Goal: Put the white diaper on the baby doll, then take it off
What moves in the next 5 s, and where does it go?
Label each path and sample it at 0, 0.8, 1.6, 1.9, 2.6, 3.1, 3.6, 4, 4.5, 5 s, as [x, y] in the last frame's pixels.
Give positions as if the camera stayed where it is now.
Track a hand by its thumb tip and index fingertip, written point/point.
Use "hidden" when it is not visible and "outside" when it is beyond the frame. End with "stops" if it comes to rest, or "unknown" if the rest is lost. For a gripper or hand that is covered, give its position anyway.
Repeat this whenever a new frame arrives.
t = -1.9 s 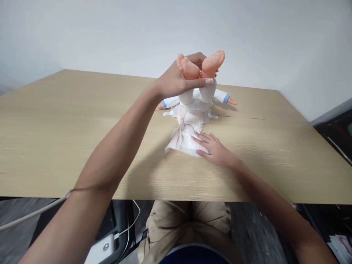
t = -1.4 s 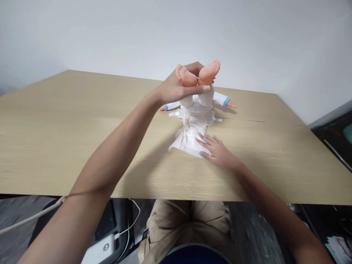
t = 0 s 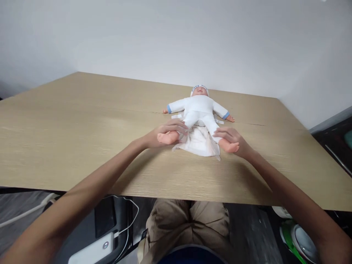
baby doll in white outfit: [199, 114] [198, 124] stops
white diaper: [199, 140] [198, 137] [199, 113] [199, 114] [199, 123] [200, 125] [199, 133] [199, 132] [198, 132] [198, 126]
left hand: [182, 143]/[186, 139] [189, 150]/[189, 145] [191, 101]/[187, 106] [194, 100]/[189, 107] [193, 107]/[184, 114] [194, 103]/[193, 104] [214, 127]/[211, 120] [212, 128]/[213, 114] [212, 128]/[214, 109] [181, 122]/[181, 118]

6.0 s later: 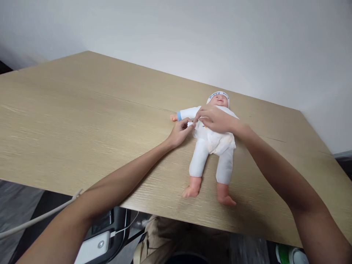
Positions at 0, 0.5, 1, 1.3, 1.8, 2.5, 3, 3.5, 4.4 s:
left hand: [197, 125]/[190, 129] [192, 121]/[186, 127] [203, 121]/[197, 127] [212, 122]/[204, 127] [209, 124]/[205, 119] [207, 167]/[197, 165] [212, 154]/[202, 154] [208, 151]/[206, 153] [209, 151]/[204, 148]

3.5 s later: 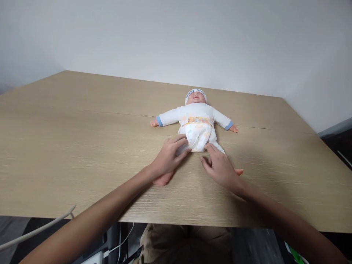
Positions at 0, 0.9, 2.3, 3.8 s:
left hand: [190, 149]/[189, 152] [190, 149]/[187, 147] [184, 144]/[185, 145] [182, 123]/[181, 122]
right hand: [203, 157]/[201, 152] [201, 155]/[203, 154] [201, 151]/[204, 154] [217, 122]/[218, 123]

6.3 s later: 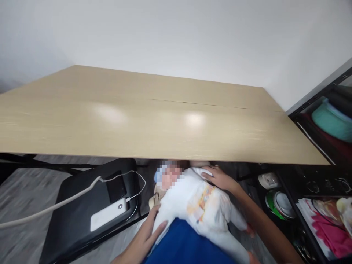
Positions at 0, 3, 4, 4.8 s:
baby doll in white outfit: [195, 202] [187, 206] [186, 209] [185, 209]
white diaper: [210, 209] hidden [206, 164] [212, 165]

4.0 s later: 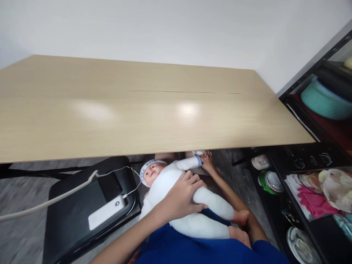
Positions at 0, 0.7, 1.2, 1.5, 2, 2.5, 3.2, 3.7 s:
baby doll in white outfit: [180, 199] [180, 200] [178, 202] [175, 212] [187, 172] [185, 140] [179, 107] [178, 91]
right hand: [199, 157]/[198, 153] [186, 169]/[181, 162] [181, 172]/[179, 169] [183, 173]/[177, 168] [210, 144]/[205, 137] [207, 125]/[209, 122] [197, 99]/[201, 98] [193, 88]/[199, 88]

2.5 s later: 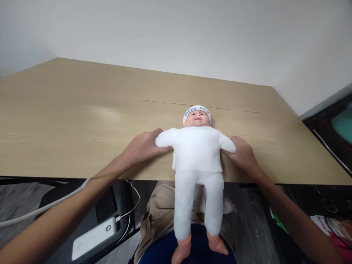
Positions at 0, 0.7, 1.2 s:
baby doll in white outfit: [197, 165] [193, 123] [192, 104]
left hand: [173, 147]/[163, 141] [173, 112]/[162, 109] [175, 99]/[165, 96]
right hand: [223, 148]/[225, 144] [213, 116]/[217, 114] [208, 102]/[214, 102]

